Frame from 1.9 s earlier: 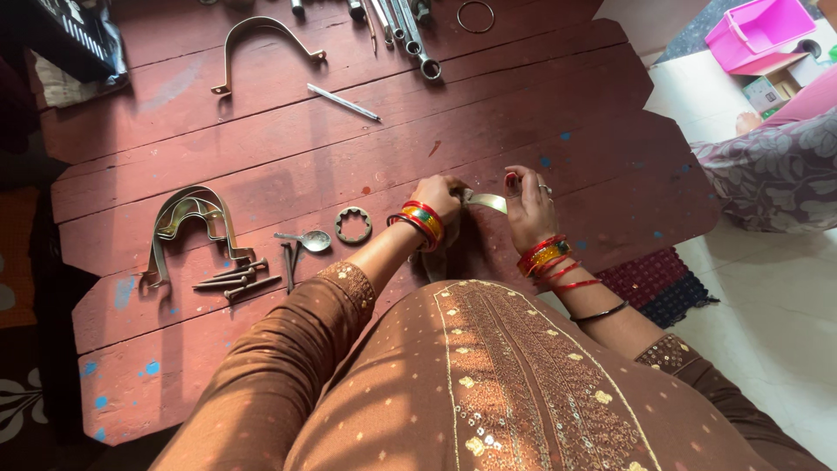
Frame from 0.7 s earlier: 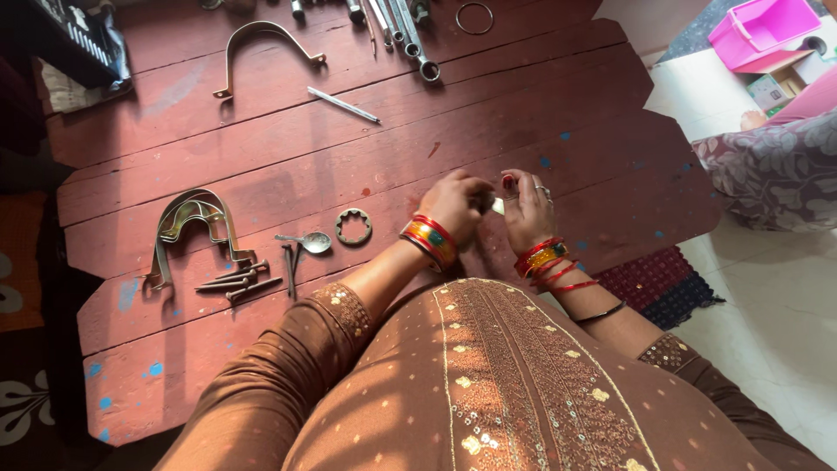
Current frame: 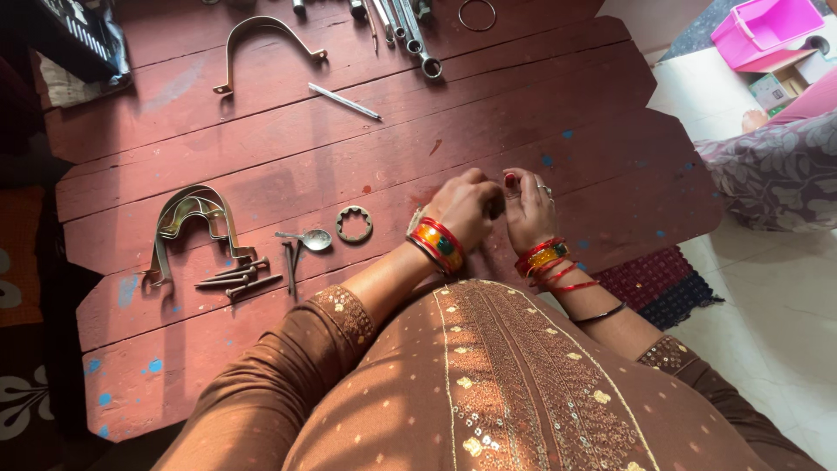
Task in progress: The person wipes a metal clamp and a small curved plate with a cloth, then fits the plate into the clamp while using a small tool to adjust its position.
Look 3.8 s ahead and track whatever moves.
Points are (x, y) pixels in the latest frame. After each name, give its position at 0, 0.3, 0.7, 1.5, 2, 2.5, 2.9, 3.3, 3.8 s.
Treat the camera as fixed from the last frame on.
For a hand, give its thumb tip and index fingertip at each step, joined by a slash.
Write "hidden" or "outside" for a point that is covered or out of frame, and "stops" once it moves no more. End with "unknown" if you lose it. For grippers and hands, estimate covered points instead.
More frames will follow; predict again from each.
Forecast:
brass U-shaped metal clamp: (487, 201) (482, 201) (507, 175) (486, 178) (495, 199) (468, 180) (472, 192) stops
beige wiping cloth: (418, 220) (451, 220) (466, 214) (440, 195) (471, 232) (435, 221) (388, 207) stops
left hand: (486, 210)/(499, 195) (448, 192)/(454, 182) (473, 178)/(474, 172) (460, 176)/(453, 151) (476, 185)/(488, 167) (423, 175)/(428, 162) (439, 203)/(438, 205) (435, 185)/(437, 184) (436, 198)/(439, 196)
right hand: (510, 178)/(510, 174) (489, 195)/(496, 220) (524, 166)/(513, 171) (514, 169)/(509, 191) (512, 189)/(505, 219) (491, 171)/(495, 196) (492, 179)/(504, 207) (485, 188)/(504, 214) (487, 187)/(503, 210)

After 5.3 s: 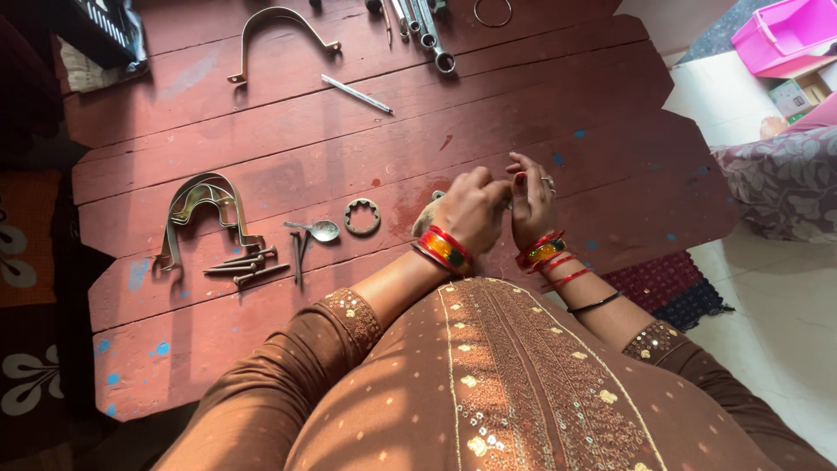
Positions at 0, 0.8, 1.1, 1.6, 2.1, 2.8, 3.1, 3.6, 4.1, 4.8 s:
brass U-shaped metal clamp: hidden (496, 199) (484, 198) (487, 198) (511, 203) (487, 183) (454, 158) (475, 183) (455, 152) (458, 181)
beige wiping cloth: (426, 216) (476, 215) (455, 235) (456, 230) (423, 217) (450, 191) (411, 205) (443, 190) (431, 187) (411, 210)
left hand: (502, 195)/(512, 187) (479, 192)/(479, 185) (459, 190)/(459, 185) (460, 185)/(461, 179) (499, 199)/(501, 189) (450, 171)/(459, 147) (481, 193)/(488, 170) (443, 164)/(457, 147) (430, 154)/(421, 132) (454, 222)/(471, 214)
right hand: (521, 175)/(514, 157) (519, 176)/(512, 162) (513, 175)/(509, 163) (524, 177)/(520, 155) (530, 176)/(519, 156) (503, 217)/(510, 213) (492, 211)/(504, 211) (488, 219)/(500, 223) (490, 167)/(489, 157) (449, 163)/(466, 144)

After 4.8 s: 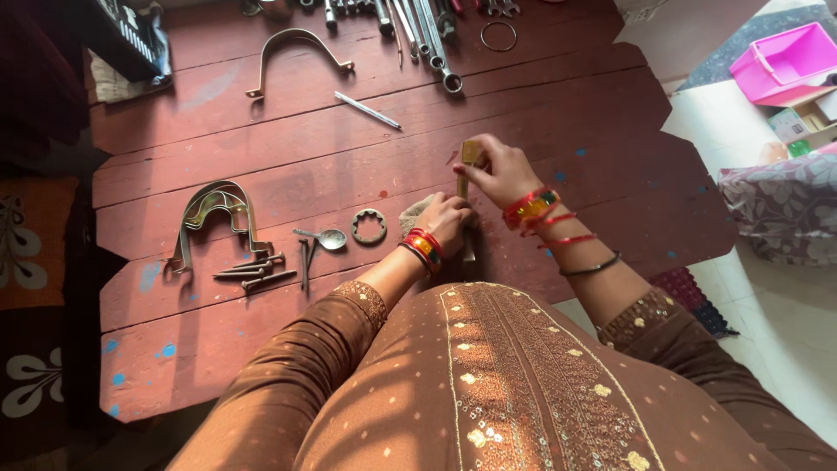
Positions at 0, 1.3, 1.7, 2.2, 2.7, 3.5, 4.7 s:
brass U-shaped metal clamp: (463, 186) (459, 198) (458, 187) (453, 186) (458, 195) (456, 191) (464, 210)
beige wiping cloth: (416, 215) (405, 194) (410, 208) (415, 209) (408, 214) (413, 219) (374, 199)
left hand: (458, 227)/(475, 219) (447, 212)/(458, 201) (457, 221)/(474, 213) (466, 228)/(485, 221) (459, 224)/(471, 218) (472, 232)/(489, 221) (429, 190)/(421, 181)
right hand: (454, 168)/(470, 149) (498, 227)/(499, 235) (493, 232)/(495, 240) (496, 239)/(493, 244) (489, 249)/(488, 251) (494, 239)/(495, 243) (489, 168)/(491, 194)

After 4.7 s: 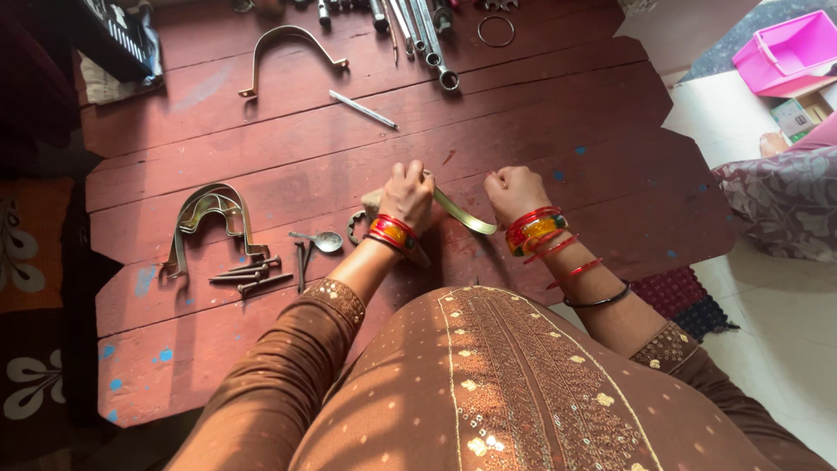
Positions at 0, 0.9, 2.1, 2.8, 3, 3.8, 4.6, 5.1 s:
brass U-shaped metal clamp: (466, 216) (486, 229) (441, 191) (451, 199) (451, 195) (459, 214) stops
beige wiping cloth: (375, 203) (409, 226) (406, 218) (417, 232) (412, 232) (394, 223) (400, 228) (400, 231)
left hand: (430, 195)/(422, 185) (469, 231)/(475, 227) (469, 223)/(482, 215) (489, 240)/(504, 233) (469, 230)/(483, 220) (444, 214)/(446, 213) (452, 229)/(464, 220) (445, 228)/(457, 215)
right hand: (490, 174)/(493, 200) (511, 193)/(510, 213) (498, 218)/(500, 245) (499, 250)/(495, 255) (498, 250)/(492, 257) stops

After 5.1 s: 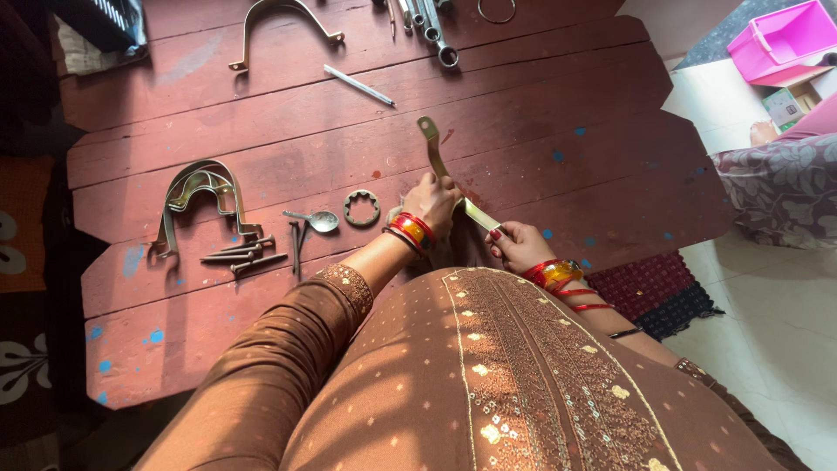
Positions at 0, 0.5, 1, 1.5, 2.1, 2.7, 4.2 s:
brass U-shaped metal clamp: (456, 194) (452, 184) (448, 181) (460, 199) (466, 208) (470, 174) (496, 161)
beige wiping cloth: (399, 216) (411, 214) (402, 210) (443, 245) (396, 207) (423, 240) (423, 228)
left hand: (444, 214)/(456, 200) (481, 229)/(492, 225) (459, 216)/(475, 209) (450, 207)/(463, 199) (448, 203)/(449, 201) (434, 202)/(450, 192) (422, 196)/(420, 185)
right hand: (492, 235)/(488, 245) (495, 238)/(490, 245) (492, 236)/(487, 246) (494, 235)/(489, 245) (498, 201)/(499, 222) (510, 209)/(503, 220) (512, 150)/(515, 151)

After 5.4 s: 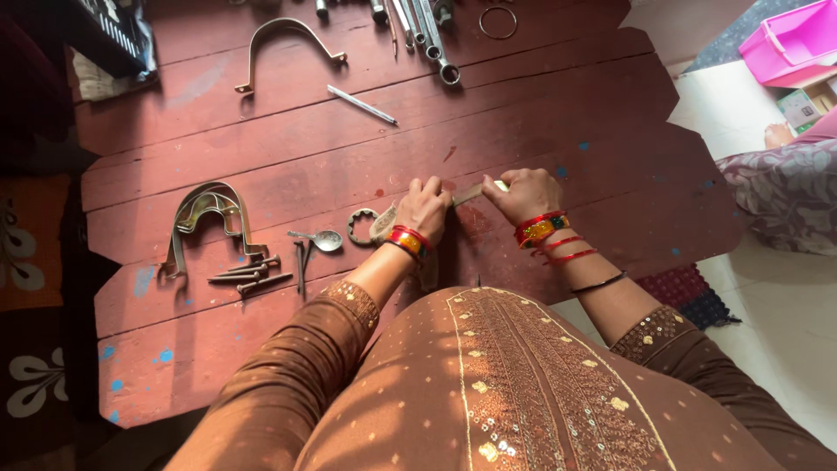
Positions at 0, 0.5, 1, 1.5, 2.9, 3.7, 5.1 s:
brass U-shaped metal clamp: (475, 191) (472, 194) (469, 193) (469, 192) (478, 193) (493, 193) (504, 183)
beige wiping cloth: (388, 226) (383, 231) (379, 231) (379, 235) (458, 219) (479, 226) (479, 213)
left hand: (440, 204)/(446, 199) (435, 204)/(441, 202) (441, 203)/(440, 203) (434, 216)/(440, 212) (459, 195)/(457, 185) (473, 199)/(475, 186) (489, 216)/(490, 196)
right hand: (482, 176)/(500, 185) (478, 181)/(496, 191) (477, 183)/(499, 198) (480, 178)/(500, 194) (494, 171)/(502, 201) (508, 171)/(509, 145) (510, 175)/(501, 173)

